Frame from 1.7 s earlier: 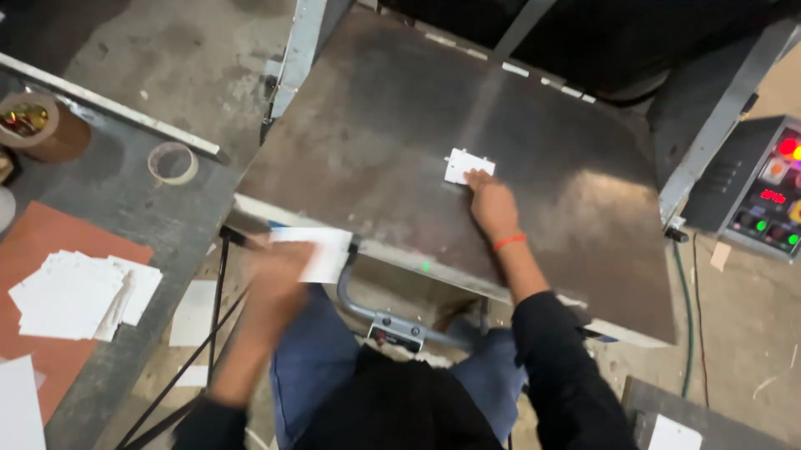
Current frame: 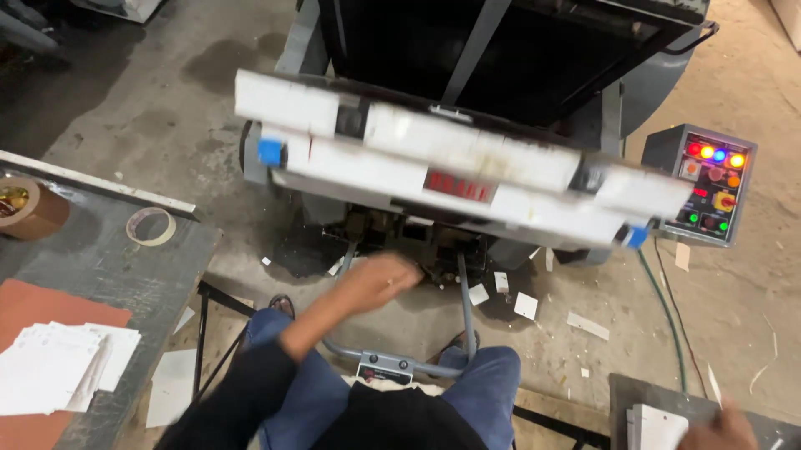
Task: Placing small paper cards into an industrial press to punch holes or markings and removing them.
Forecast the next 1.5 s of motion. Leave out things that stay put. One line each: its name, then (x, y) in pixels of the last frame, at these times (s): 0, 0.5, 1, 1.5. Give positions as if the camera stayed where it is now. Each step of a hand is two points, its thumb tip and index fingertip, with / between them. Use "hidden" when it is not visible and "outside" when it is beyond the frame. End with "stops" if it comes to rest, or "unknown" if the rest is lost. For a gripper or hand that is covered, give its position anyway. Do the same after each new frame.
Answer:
small white paper card: hidden (425, 236) (432, 157) (622, 295)
left hand: (410, 281)/(414, 278) (428, 329)/(420, 278) (100, 361)/(76, 347) (177, 343)/(165, 329)

